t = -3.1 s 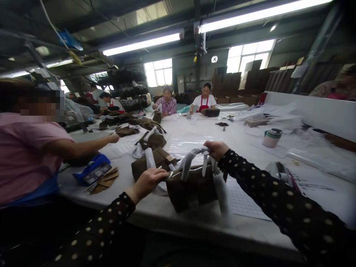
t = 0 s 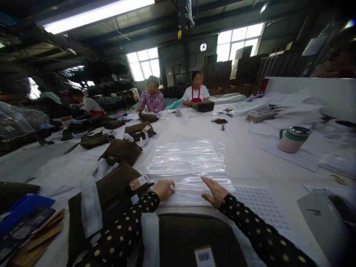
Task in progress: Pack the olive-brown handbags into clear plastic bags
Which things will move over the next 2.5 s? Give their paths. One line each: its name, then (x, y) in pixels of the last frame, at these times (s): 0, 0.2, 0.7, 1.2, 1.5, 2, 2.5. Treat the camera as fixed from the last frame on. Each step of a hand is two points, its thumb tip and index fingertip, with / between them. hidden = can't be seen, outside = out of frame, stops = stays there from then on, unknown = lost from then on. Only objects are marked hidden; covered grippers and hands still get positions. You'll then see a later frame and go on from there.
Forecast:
clear plastic bag: (189, 178) (190, 179) (190, 178) (189, 160) (190, 177) (189, 161) (188, 173)
right hand: (207, 195)/(204, 181) (206, 197)/(205, 197) (207, 196)/(204, 195) (200, 151)/(197, 148) (203, 190)/(201, 190) (203, 171)/(204, 171) (208, 189)/(207, 183)

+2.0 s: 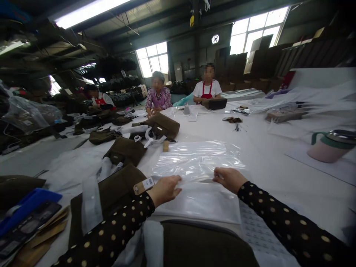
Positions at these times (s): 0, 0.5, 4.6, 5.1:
clear plastic bag: (199, 167) (197, 181) hidden hidden
left hand: (181, 190)/(181, 181) (174, 197)/(167, 193) unknown
right hand: (215, 179)/(216, 179) (221, 201)/(219, 193) unknown

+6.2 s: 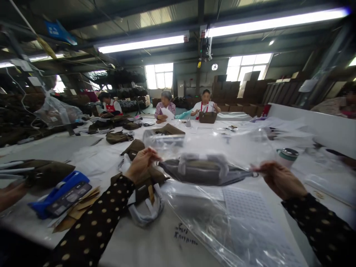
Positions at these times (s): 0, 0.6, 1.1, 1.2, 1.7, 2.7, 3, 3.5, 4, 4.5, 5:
olive-brown handbag: (205, 171) (202, 202) (215, 194) stops
clear plastic bag: (207, 157) (202, 220) (219, 201) stops
white sheet of small stickers: (259, 239) (259, 239) (259, 239) (259, 239) (259, 239) (274, 252) (283, 248) (280, 252) (280, 251) (265, 252) (265, 252)
right hand: (263, 166)/(260, 169) (246, 250)/(242, 252) (293, 261)/(295, 247) outside/(301, 255) outside/(298, 264) (317, 262)/(315, 250) (317, 256)/(311, 248) (319, 259)/(318, 260) (318, 259)/(311, 253) (298, 221)/(295, 224) (179, 187)/(181, 178)

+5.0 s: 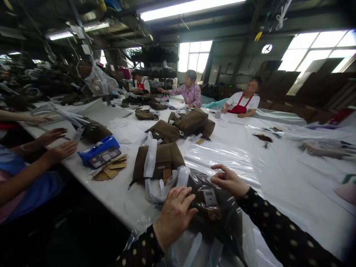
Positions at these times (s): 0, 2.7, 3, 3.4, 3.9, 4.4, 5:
olive-brown handbag: (211, 208) (206, 224) (203, 219) (207, 202) (213, 186) (222, 197) (222, 197)
clear plastic bag: (206, 226) (218, 210) (221, 211) (224, 194) (221, 203) (208, 221) (221, 220)
left hand: (195, 210)/(196, 197) (174, 174)/(178, 172) (159, 147)/(161, 148) (185, 117)/(187, 126) (180, 201)/(182, 209) (167, 241)/(168, 244) (211, 208)/(209, 207)

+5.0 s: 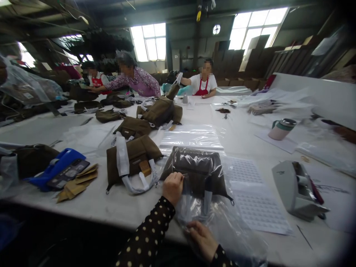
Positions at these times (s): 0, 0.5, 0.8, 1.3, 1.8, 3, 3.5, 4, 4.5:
olive-brown handbag: (197, 172) (197, 172) (197, 172) (197, 172) (197, 172) (203, 176) (197, 176) (193, 175) (190, 173)
clear plastic bag: (197, 185) (198, 176) (198, 175) (199, 178) (192, 174) (201, 189) (196, 190) (192, 184) (192, 182)
left hand: (185, 178)/(184, 178) (191, 182)/(190, 170) (191, 179)/(189, 168) (190, 182)/(186, 172) (188, 183)/(186, 174) (171, 219)/(177, 220) (196, 221)/(195, 203) (190, 208)/(189, 192) (191, 206)/(189, 189)
right hand: (189, 228)/(187, 230) (319, 203)/(321, 202) (324, 195)/(336, 198) (289, 201)/(296, 209) (189, 168)/(193, 163) (229, 203)/(228, 202) (223, 200)/(226, 202) (211, 188)/(210, 175) unknown

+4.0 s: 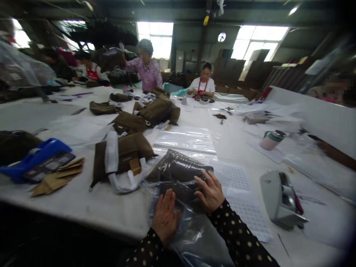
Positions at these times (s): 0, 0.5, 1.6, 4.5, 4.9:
clear plastic bag: (197, 241) (197, 241) (197, 241) (193, 219) (183, 214)
left hand: (175, 210)/(174, 194) (175, 208)/(175, 191) (177, 210)/(175, 193) (163, 223)/(165, 225) (147, 237)/(150, 243)

